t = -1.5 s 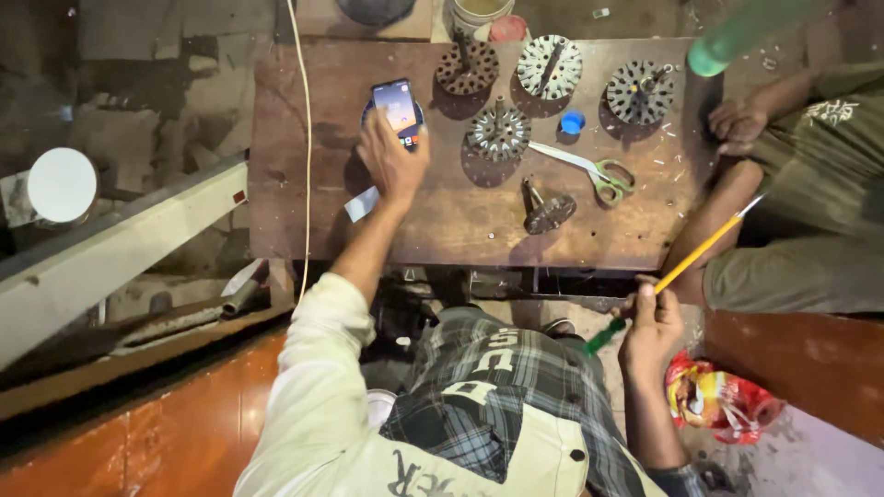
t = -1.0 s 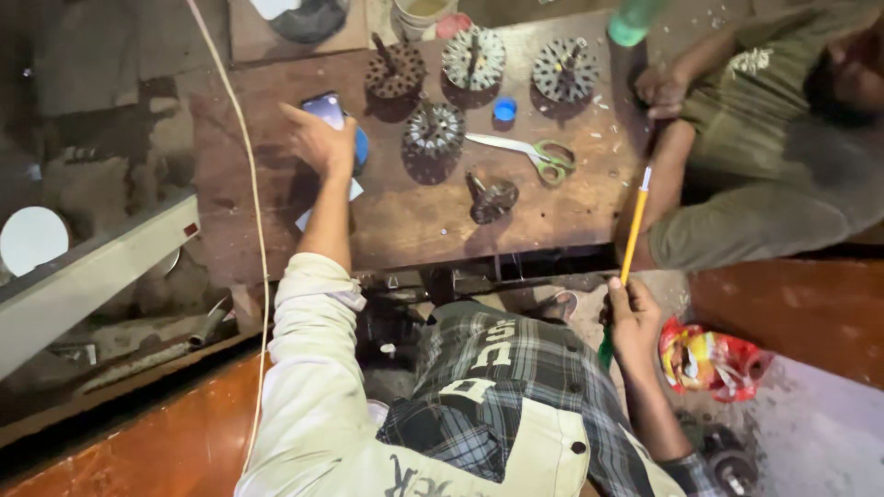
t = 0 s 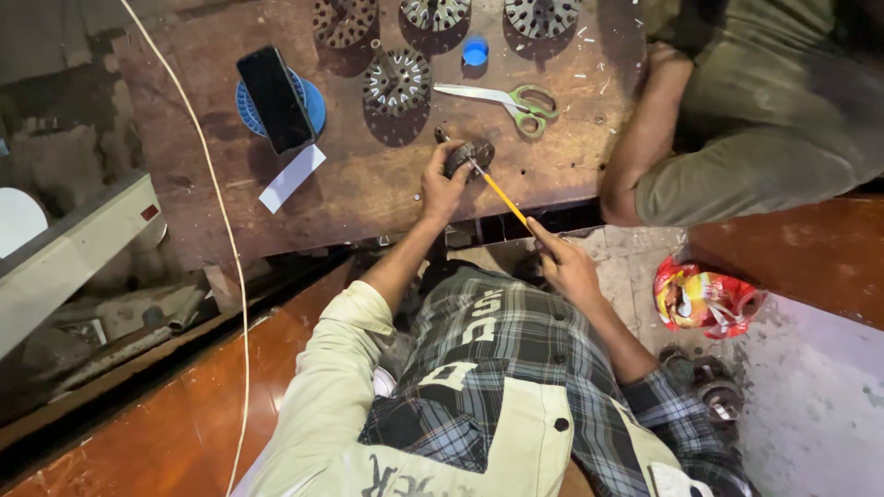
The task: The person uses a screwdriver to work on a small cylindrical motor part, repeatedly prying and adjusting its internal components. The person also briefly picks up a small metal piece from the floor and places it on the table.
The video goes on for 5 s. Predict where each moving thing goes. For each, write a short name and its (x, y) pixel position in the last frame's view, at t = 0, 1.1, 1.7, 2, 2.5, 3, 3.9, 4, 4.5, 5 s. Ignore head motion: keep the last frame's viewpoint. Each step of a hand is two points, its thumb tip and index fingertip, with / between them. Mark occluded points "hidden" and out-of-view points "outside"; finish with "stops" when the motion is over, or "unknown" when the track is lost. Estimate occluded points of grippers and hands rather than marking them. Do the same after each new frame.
yellow screwdriver with green handle: (528, 225) (537, 224) (533, 209) (557, 192) (537, 206) (520, 229) (540, 193) (540, 185) (543, 202) (530, 229)
right hand: (544, 252)/(532, 217) (547, 241)/(540, 217) (550, 258)/(539, 208) (560, 199)/(540, 168) (557, 247)/(545, 206) (531, 252)/(524, 223) (547, 222)/(533, 181) (556, 215)/(537, 180) (560, 224)/(540, 195) (535, 241)/(529, 217)

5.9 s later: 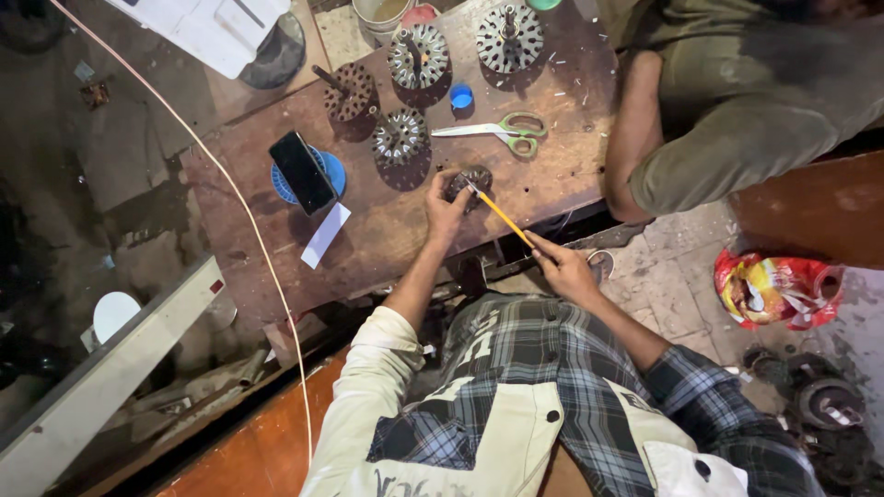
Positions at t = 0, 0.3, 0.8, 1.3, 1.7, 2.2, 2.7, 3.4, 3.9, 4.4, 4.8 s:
yellow screwdriver with green handle: (529, 243) (528, 247) (529, 242) (538, 242) (531, 238) (527, 238) (523, 244) (530, 248) (526, 239) (541, 225) (537, 237)
right hand: (534, 254)/(529, 232) (534, 256)/(528, 235) (532, 253)/(521, 229) (539, 250)/(526, 224) (549, 277)/(531, 229) (542, 272)/(529, 232) (531, 265)/(523, 237) (538, 258)/(524, 230) (534, 246)/(527, 219) (559, 263)/(534, 219) (552, 264)/(539, 231)

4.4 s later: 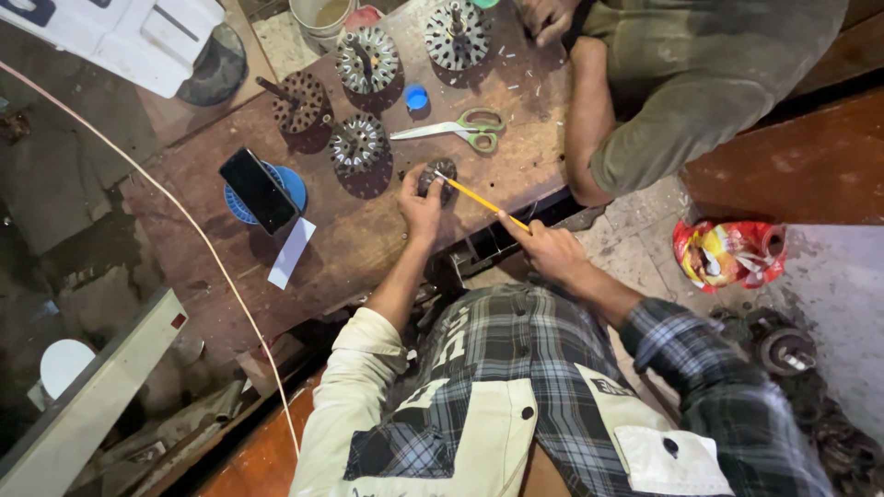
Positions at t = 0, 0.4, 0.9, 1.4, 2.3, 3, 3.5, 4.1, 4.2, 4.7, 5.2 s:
yellow screwdriver with green handle: (510, 218) (507, 230) (494, 233) (493, 249) (501, 234) (500, 238) (497, 228) (492, 225) (495, 235) (488, 241) (442, 329)
right hand: (531, 254)/(502, 213) (525, 255)/(508, 224) (506, 254)/(497, 227) (502, 263)/(493, 238) (504, 240)/(491, 215) (510, 247)/(494, 226) (516, 263)/(497, 225) (517, 265)/(496, 223) (515, 270)/(495, 226) (501, 273)/(493, 240) (481, 368)/(433, 328)

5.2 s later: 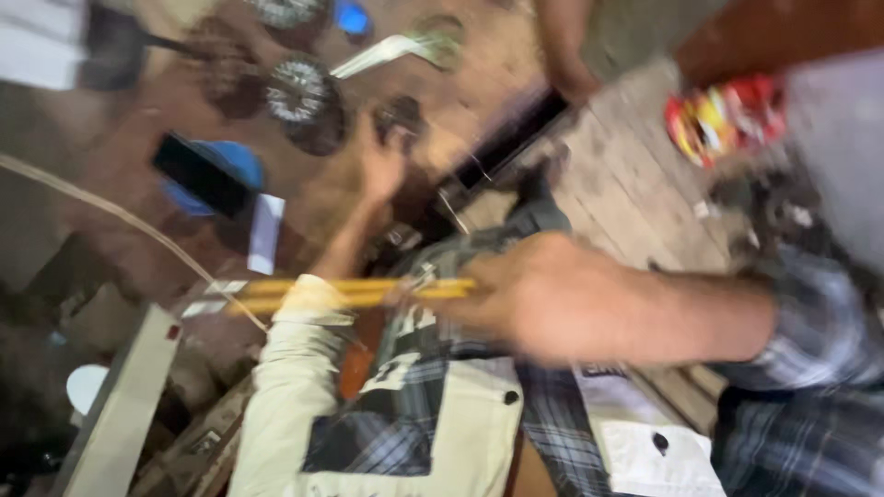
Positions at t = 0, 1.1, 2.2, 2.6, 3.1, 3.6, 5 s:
yellow screwdriver with green handle: (449, 290) (488, 155) (490, 150) (487, 156) (502, 145) (495, 161) (501, 150)
left hand: (401, 129)/(375, 105) (399, 130)/(379, 107) (402, 121)/(389, 99) (401, 122)/(386, 106) (403, 121)/(388, 107) (412, 114)/(394, 105) (419, 118)/(401, 108)
right hand: (502, 321)/(438, 292) (518, 181)/(490, 152) (511, 170)/(488, 149) (525, 179)/(486, 150) (518, 157)/(490, 131) (499, 168)/(475, 148) (543, 185)/(503, 149)

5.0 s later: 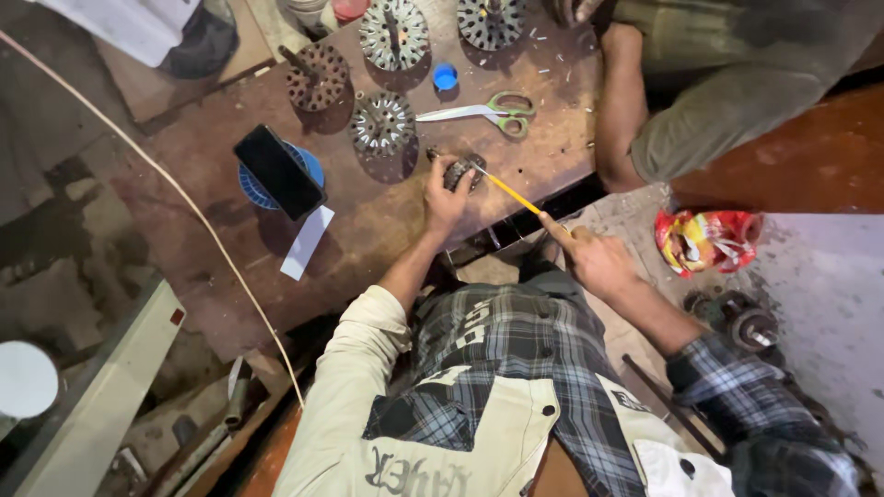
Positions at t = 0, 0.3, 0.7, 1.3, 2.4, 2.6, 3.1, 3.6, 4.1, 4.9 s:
yellow screwdriver with green handle: (541, 215) (540, 211) (553, 206) (536, 209) (539, 221) (531, 220) (530, 211) (537, 191) (541, 199) (530, 205)
left hand: (472, 172)/(458, 160) (468, 170)/(454, 159) (464, 170)/(451, 156) (463, 172)/(449, 163) (460, 173)/(438, 154) (457, 174)/(441, 161) stops
right hand: (571, 254)/(544, 215) (567, 247)/(541, 209) (571, 237)/(543, 201) (555, 231)/(529, 203) (546, 240)/(536, 217) (551, 245)/(536, 218) (556, 241)/(534, 208) (564, 222)/(535, 187) (566, 233)/(539, 192) (544, 216)/(528, 195)

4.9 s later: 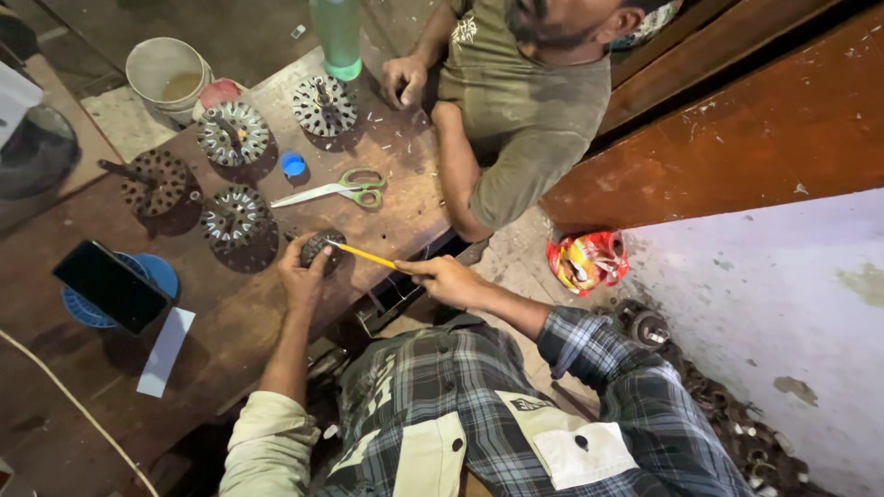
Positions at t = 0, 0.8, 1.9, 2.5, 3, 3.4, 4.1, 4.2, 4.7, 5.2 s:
yellow screwdriver with green handle: (401, 266) (406, 269) (405, 258) (408, 283) (402, 278) (409, 283) (408, 282) (403, 276) (412, 266) (407, 274)
small dark motor stator with shaft: (322, 250) (327, 245) (327, 247) (327, 245) (327, 246) (328, 242) (332, 237) (332, 236) (332, 232) (328, 244)
right hand: (416, 274)/(396, 257) (435, 293)/(407, 266) (432, 279)/(400, 253) (425, 296)/(409, 275) (433, 298)/(403, 273) (416, 292)/(396, 273) (415, 293)/(400, 266) (420, 297)/(402, 268) (436, 295)/(412, 261) (440, 304)/(409, 271)

